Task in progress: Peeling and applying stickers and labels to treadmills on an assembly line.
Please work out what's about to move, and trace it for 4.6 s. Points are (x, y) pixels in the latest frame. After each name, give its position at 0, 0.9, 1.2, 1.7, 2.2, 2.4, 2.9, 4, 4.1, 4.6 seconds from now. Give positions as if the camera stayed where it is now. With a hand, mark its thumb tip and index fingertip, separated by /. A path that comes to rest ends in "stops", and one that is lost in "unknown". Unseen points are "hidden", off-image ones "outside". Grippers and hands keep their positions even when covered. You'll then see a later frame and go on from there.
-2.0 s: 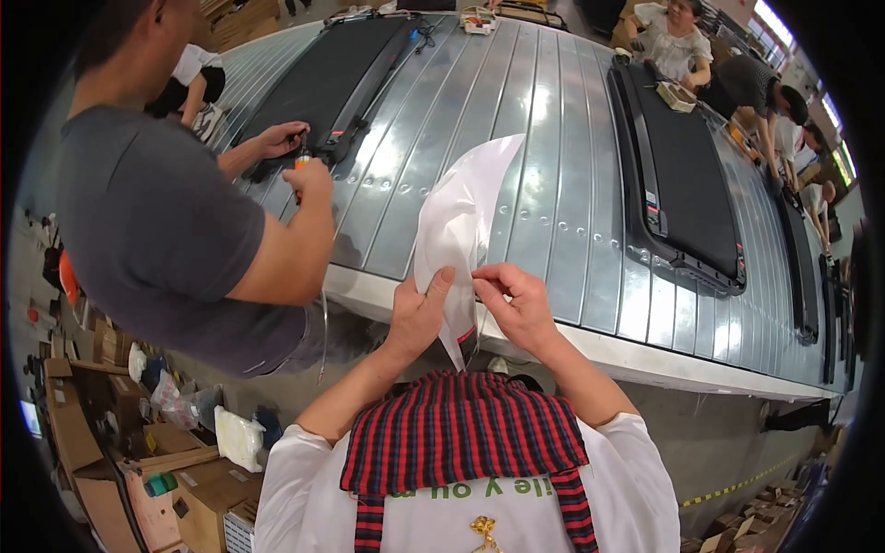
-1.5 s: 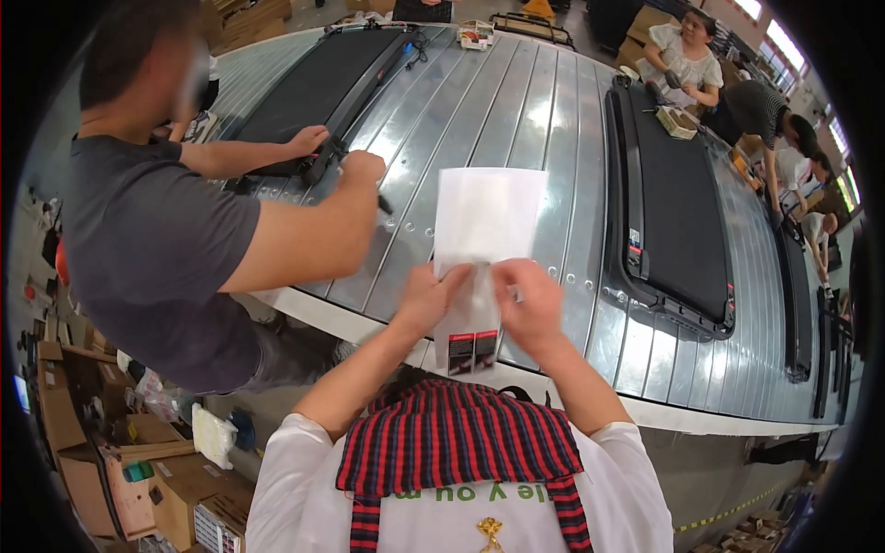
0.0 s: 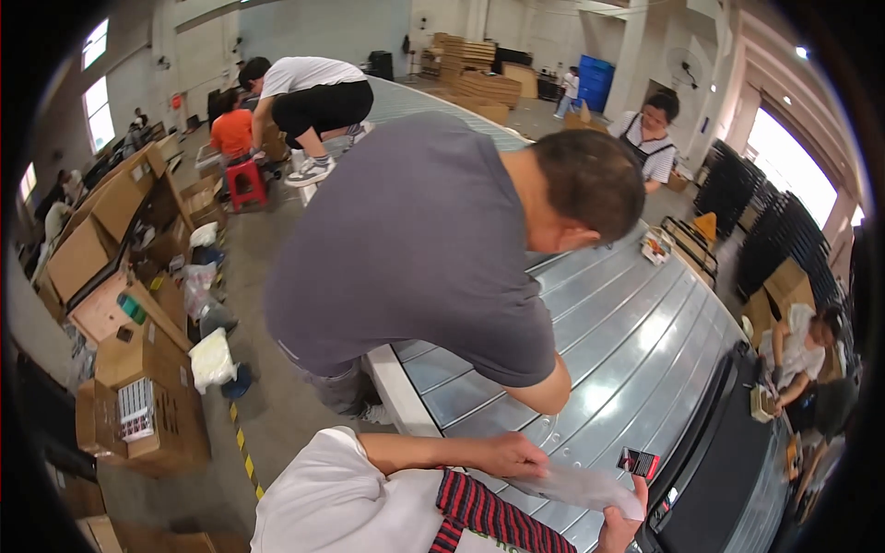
white label backing sheets: (578, 488) (565, 477) (551, 477) (494, 422) (451, 340) (458, 314) (461, 302) stops
red and black warning sticker: (637, 463) (638, 459) (632, 462) (596, 445) (528, 335) (513, 305) (506, 298) (507, 291) (508, 291) (507, 298)
left hand: (542, 472)/(538, 468) (523, 464)/(527, 460) (512, 464)/(518, 457) (467, 408)/(468, 404) (444, 331)/(446, 331) (449, 303)/(451, 303) (466, 291)/(467, 291) (473, 298)/(474, 296) stops
right hand: (612, 504)/(637, 476) (613, 497)/(638, 469) (610, 499)/(630, 472) (600, 459)/(601, 455) (536, 337)/(533, 341) (519, 306)/(517, 310) (512, 299)/(512, 302) stops

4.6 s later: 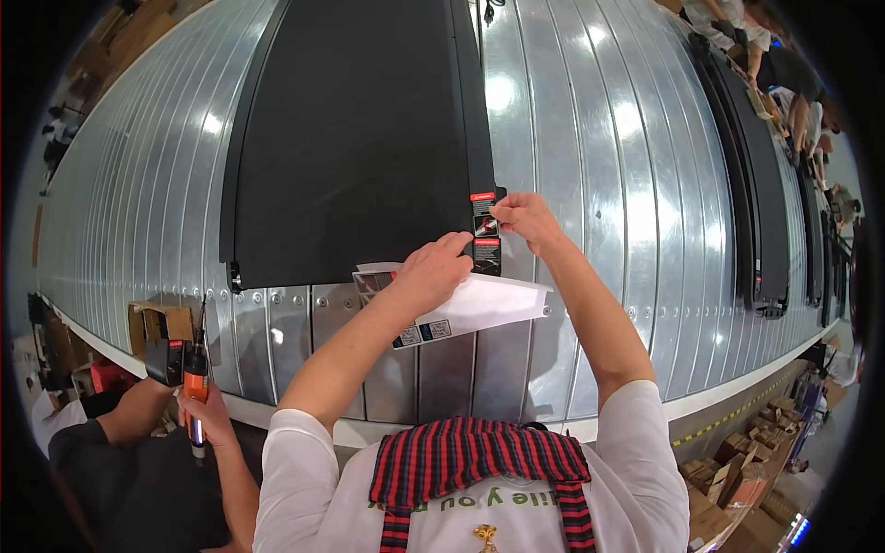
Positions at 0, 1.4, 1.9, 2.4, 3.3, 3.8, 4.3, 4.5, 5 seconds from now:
white label backing sheets: (463, 304) (435, 237) (450, 346) (398, 480) (341, 494) (377, 468) (370, 464) (384, 474) (297, 463)
red and black warning sticker: (484, 214) hidden hidden (512, 232) stops
QR code sticker: hidden (491, 299) hidden hidden hidden hidden hidden hidden (428, 489)
left hand: (461, 278)/(458, 271) (398, 251)/(402, 233) (458, 405)/(445, 347) (421, 525)/(426, 449) (385, 532)/(382, 463) (416, 520)/(406, 463) (409, 521)/(402, 466) (421, 521)/(419, 469) (344, 517)/(344, 455)
right hand: (491, 209)/(494, 214) (543, 208)/(518, 211) (527, 357)/(519, 339) (519, 472)/(526, 450) (471, 510)/(477, 491) (469, 453)/(464, 440) (461, 448)/(453, 434) (463, 469)/(458, 458) (409, 478)/(404, 465)

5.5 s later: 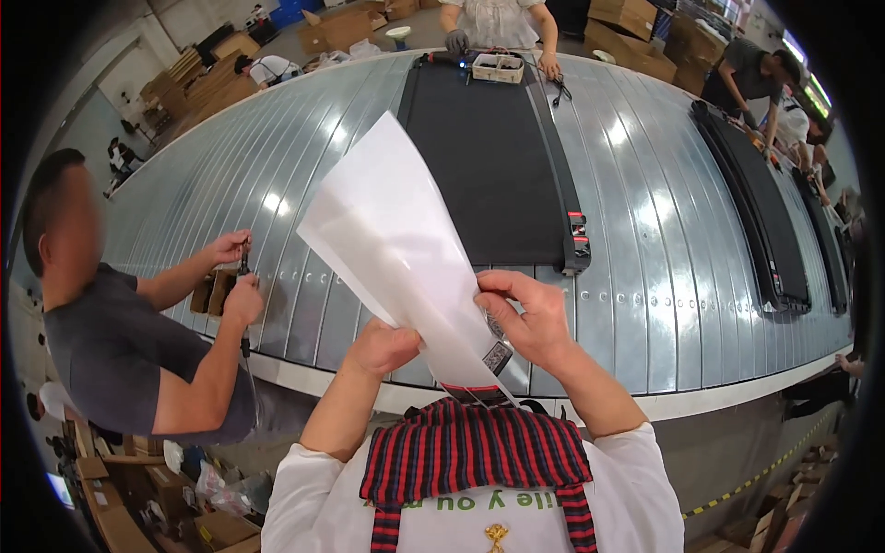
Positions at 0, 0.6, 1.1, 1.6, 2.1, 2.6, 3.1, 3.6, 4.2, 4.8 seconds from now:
white label backing sheets: (408, 256) (422, 227) (460, 351) (436, 367) stops
QR code sticker: (494, 325) (520, 254) (519, 315) (441, 299) (416, 296) (396, 310) (383, 317) (388, 262) (390, 235) (395, 240)
left hand: (412, 335)/(436, 287) (399, 277)/(415, 248) (433, 336)/(441, 321) (430, 299)/(442, 290) (406, 295)/(409, 286) (387, 302)/(389, 294) (377, 312)/(371, 305) (276, 292)/(288, 286) (332, 244)/(336, 231) (356, 273)/(360, 266)
right hand: (482, 296)/(483, 282) (540, 252)/(533, 253) (539, 310)/(533, 316) (451, 309)/(452, 299) (427, 305)/(430, 303) (404, 313)/(412, 316) (392, 321)/(397, 325) (395, 266)/(402, 269) (396, 234)/(399, 237) (401, 238)/(403, 241)

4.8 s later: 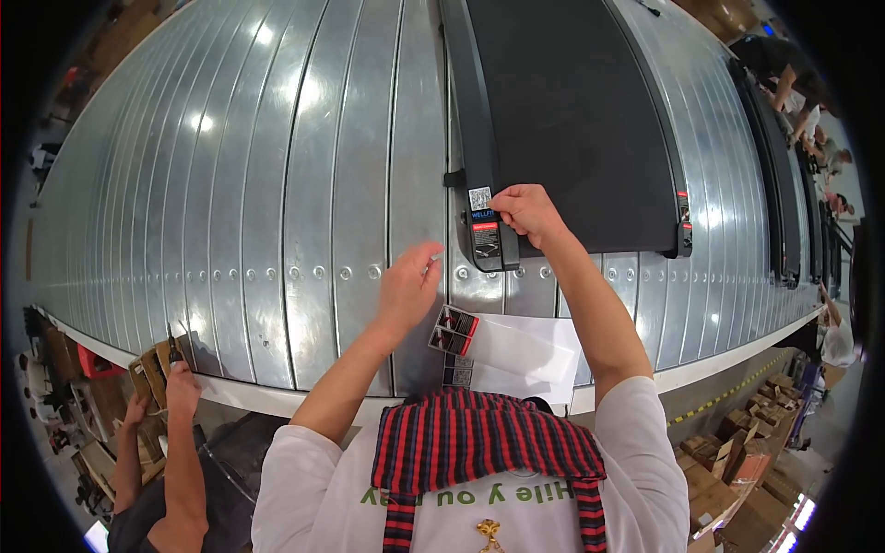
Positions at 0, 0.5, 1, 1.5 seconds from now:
left hand: (435, 265)/(437, 251) (435, 262)/(438, 246) (448, 258)/(454, 243) (455, 258)/(462, 243)

